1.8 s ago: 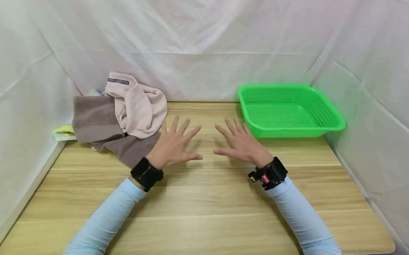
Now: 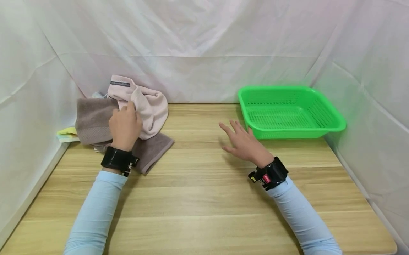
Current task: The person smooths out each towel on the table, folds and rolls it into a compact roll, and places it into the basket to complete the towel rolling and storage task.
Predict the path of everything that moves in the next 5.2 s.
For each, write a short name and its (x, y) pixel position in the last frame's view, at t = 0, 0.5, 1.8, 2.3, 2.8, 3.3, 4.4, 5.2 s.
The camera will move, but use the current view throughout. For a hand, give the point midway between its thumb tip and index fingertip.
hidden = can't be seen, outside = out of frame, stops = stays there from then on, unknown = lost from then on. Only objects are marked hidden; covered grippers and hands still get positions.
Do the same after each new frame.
pale pink towel: (144, 105) (154, 113) (202, 147) (201, 145) (205, 154) (225, 166) (220, 164) (219, 173)
left hand: (133, 112) (198, 137) (205, 148) (189, 156) (196, 169) (220, 199) (216, 201) (183, 153)
right hand: (221, 136) (220, 141) (240, 150) (226, 152) (243, 146) (263, 137) (237, 134) (234, 170)

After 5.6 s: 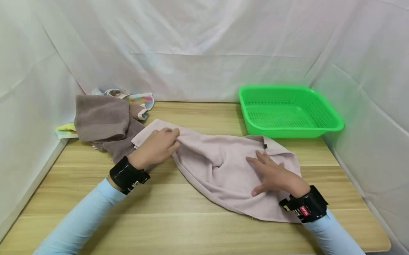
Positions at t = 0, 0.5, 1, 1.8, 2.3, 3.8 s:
pale pink towel: (227, 169) (235, 164) (239, 164) (234, 158) (233, 158) hidden
left hand: (176, 142) (179, 116) (164, 138) (149, 95) (152, 132) unknown
right hand: (250, 175) (270, 174) (277, 170) (284, 162) (283, 163) unknown

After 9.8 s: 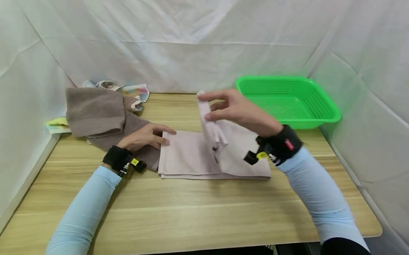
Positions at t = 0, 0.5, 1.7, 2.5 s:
pale pink towel: (217, 150) (211, 152) (213, 153) (212, 141)
left hand: (171, 138) (168, 127) (171, 135) (190, 98)
right hand: (202, 107) (169, 135) (236, 141) (246, 152)

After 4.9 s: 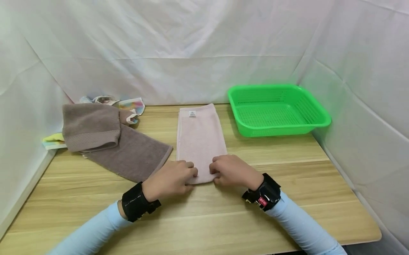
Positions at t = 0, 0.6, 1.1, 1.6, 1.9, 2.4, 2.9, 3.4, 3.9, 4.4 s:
left hand: (192, 184) (194, 167) (194, 174) (189, 170) (191, 164) (191, 161) (189, 157) (189, 156) (191, 152) (188, 157)
right hand: (216, 179) (213, 167) (215, 170) (218, 170) (218, 167) (216, 158) (216, 161) (216, 157) (213, 151) (215, 158)

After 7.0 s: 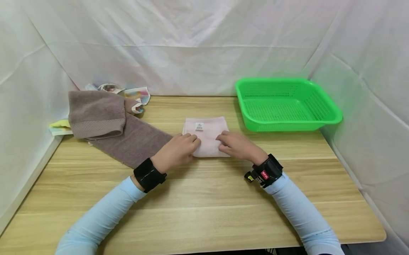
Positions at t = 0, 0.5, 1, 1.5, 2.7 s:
pale pink towel: (206, 139) (205, 140) (205, 142) (205, 146) (204, 151)
right hand: (218, 144) (215, 154) (215, 150) (213, 143) (210, 148)

